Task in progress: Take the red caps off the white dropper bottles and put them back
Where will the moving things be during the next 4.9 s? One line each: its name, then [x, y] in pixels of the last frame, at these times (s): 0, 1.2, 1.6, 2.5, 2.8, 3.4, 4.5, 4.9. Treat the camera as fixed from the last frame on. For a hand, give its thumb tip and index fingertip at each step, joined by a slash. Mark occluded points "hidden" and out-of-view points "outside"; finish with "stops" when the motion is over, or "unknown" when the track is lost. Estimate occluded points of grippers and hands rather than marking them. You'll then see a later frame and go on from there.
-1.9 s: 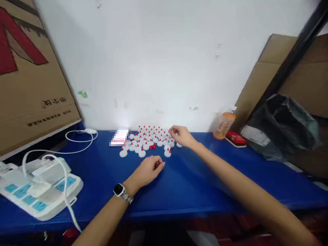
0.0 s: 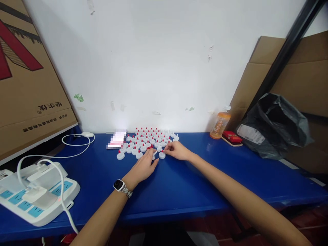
white dropper top: [154, 155] [151, 156] [145, 156] [147, 159] [147, 159] [148, 160] [168, 151] hidden
white dropper top: hidden hidden hidden hidden hidden hidden [167, 134] [149, 147]
small red cap: hidden hidden hidden [151, 150] [149, 151] [150, 154] [169, 147] hidden
left hand: [158, 159]/[158, 153] [156, 158]/[154, 159] [149, 158]/[148, 159] [152, 161]/[151, 155] [152, 160]/[151, 151] [155, 161]/[152, 150] [149, 148]/[148, 151] [152, 152]/[152, 151]
right hand: [163, 152]/[165, 154] [164, 153]/[163, 153] [160, 145]/[159, 144] [151, 150]/[152, 152] [150, 152]/[150, 154] [150, 153]/[153, 153] [168, 132]/[166, 134] [154, 141]/[151, 143]

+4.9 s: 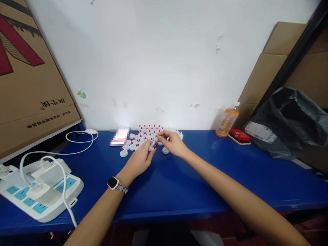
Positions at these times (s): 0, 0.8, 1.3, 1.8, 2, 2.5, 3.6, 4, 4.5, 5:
white dropper top: [153, 144] [152, 151] [152, 151] [152, 151] [153, 152] [156, 151] [151, 150] [153, 151] [160, 151] [161, 150]
small red cap: hidden hidden [161, 151] [162, 150] [162, 146] [158, 165] [164, 156] [165, 153] [162, 144] [162, 143]
left hand: [156, 149]/[156, 148] [158, 153]/[154, 156] [158, 153]/[154, 155] [158, 153]/[155, 155] [160, 154]/[156, 156] [160, 153]/[157, 155] [156, 151]/[153, 154] [159, 154]/[156, 155] [164, 154]/[162, 155] [166, 152]/[165, 152]
right hand: [158, 138]/[155, 140] [157, 141]/[159, 142] [163, 152]/[164, 153] [165, 151]/[166, 153] [163, 148]/[162, 144] [160, 143]/[160, 146] [167, 158]/[163, 157] [167, 154]/[166, 156] [163, 142]/[163, 144] [162, 143]/[162, 139]

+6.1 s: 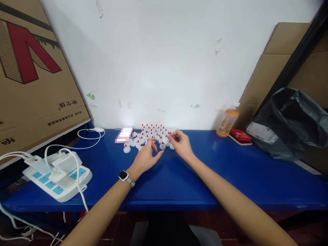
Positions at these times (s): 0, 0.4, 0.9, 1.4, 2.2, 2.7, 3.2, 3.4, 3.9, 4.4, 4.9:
white dropper top: hidden hidden [180, 135] [168, 136] [149, 151] [152, 152] [152, 150] [151, 150] [162, 134] [162, 142] [170, 143]
small red cap: hidden hidden hidden hidden [153, 143] [153, 146] [152, 144] [151, 143] [164, 131] [162, 139] [170, 140]
left hand: [162, 150]/[158, 141] [154, 145]/[153, 150] [163, 150]/[160, 155] [168, 144]/[166, 136] [153, 152]/[151, 156] [157, 154]/[159, 153] [156, 152]/[154, 139] [155, 153]/[153, 137] [159, 154]/[156, 144] [155, 153]/[154, 152] [162, 142]/[162, 143]
right hand: [168, 137]/[170, 138] [161, 146]/[159, 147] [181, 133]/[180, 130] [171, 135]/[171, 136] [156, 144]/[156, 145] [155, 147]/[153, 148] [154, 145]/[153, 149] [153, 146]/[151, 149] [165, 132]/[164, 134] [162, 141]/[162, 138] [182, 132]/[182, 132]

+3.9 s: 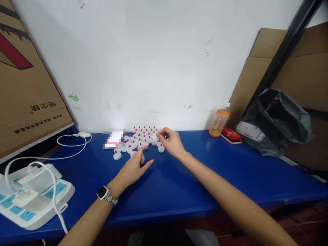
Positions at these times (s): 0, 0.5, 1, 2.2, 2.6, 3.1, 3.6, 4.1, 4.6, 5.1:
white dropper top: [155, 138] [155, 146] [164, 147] hidden hidden hidden hidden hidden hidden hidden
white dropper top: hidden [174, 135] [174, 134] [141, 155] [143, 156] [144, 157] [146, 158] [147, 157] [148, 155] [167, 142]
small red cap: [157, 134] [155, 142] [164, 143] hidden hidden hidden hidden hidden hidden hidden
small red cap: hidden hidden hidden [151, 153] [153, 155] [154, 155] [150, 153] [148, 151] [149, 150] [167, 136]
left hand: [152, 159]/[149, 149] [149, 158]/[148, 157] [155, 146]/[155, 147] [146, 156]/[147, 159] [148, 156]/[148, 159] [149, 158]/[149, 160] [151, 160]/[151, 157] [151, 160]/[151, 152] [149, 160]/[146, 152] [151, 160]/[144, 167]
right hand: [158, 135]/[157, 137] [155, 144]/[155, 141] [175, 134]/[175, 134] [152, 155]/[152, 154] [154, 157]/[152, 152] [154, 156]/[154, 156] [149, 152]/[150, 153] [149, 152]/[152, 157] [151, 152]/[151, 152] [168, 137]/[167, 135]

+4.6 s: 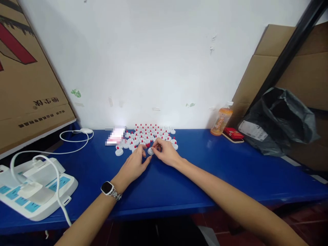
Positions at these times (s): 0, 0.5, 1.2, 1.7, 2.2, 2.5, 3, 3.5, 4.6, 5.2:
white dropper top: [151, 151] [169, 139] hidden hidden hidden hidden hidden hidden hidden hidden
white dropper top: hidden hidden [173, 129] [138, 144] [139, 148] [141, 149] [146, 152] [147, 151] [162, 144] [169, 144]
small red cap: [152, 147] [170, 133] hidden hidden hidden hidden hidden hidden hidden hidden
small red cap: hidden hidden hidden hidden [148, 146] [149, 144] [149, 145] [147, 145] [161, 140] [169, 140]
left hand: [151, 156]/[148, 149] [154, 157]/[147, 163] [158, 145]/[154, 149] [145, 143]/[143, 146] [146, 148]/[145, 150] [148, 149]/[147, 151] [152, 153]/[151, 152] [153, 152]/[153, 142] [155, 155]/[148, 162] [161, 151]/[154, 156]
right hand: [154, 148]/[154, 149] [171, 135]/[169, 133] [174, 127]/[173, 127] [151, 144]/[150, 143] [150, 148]/[151, 147] [152, 144]/[150, 144] [150, 145]/[149, 146] [150, 147]/[148, 150] [161, 142]/[158, 140] [170, 127]/[170, 127]

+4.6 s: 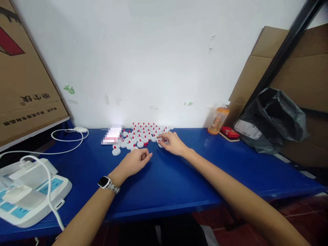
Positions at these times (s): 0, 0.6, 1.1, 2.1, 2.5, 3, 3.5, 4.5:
white dropper top: [160, 143] [168, 143] hidden hidden hidden hidden hidden hidden
white dropper top: hidden [168, 128] [151, 145] [145, 150] [147, 149] [147, 147] [147, 147] hidden
small red cap: [160, 139] [168, 139] hidden hidden hidden hidden hidden hidden
left hand: [154, 155]/[146, 162] [160, 151]/[153, 156] [155, 150]/[154, 140] [149, 152]/[147, 155] [152, 151]/[151, 153] [151, 150]/[152, 144] [153, 150]/[147, 135] [157, 146]/[155, 151]
right hand: [160, 142]/[157, 139] [168, 127]/[168, 127] [154, 141]/[153, 143] [150, 139]/[150, 138] [150, 137]/[149, 137] [149, 140]/[150, 144] [149, 142]/[151, 141] [162, 126]/[163, 127]

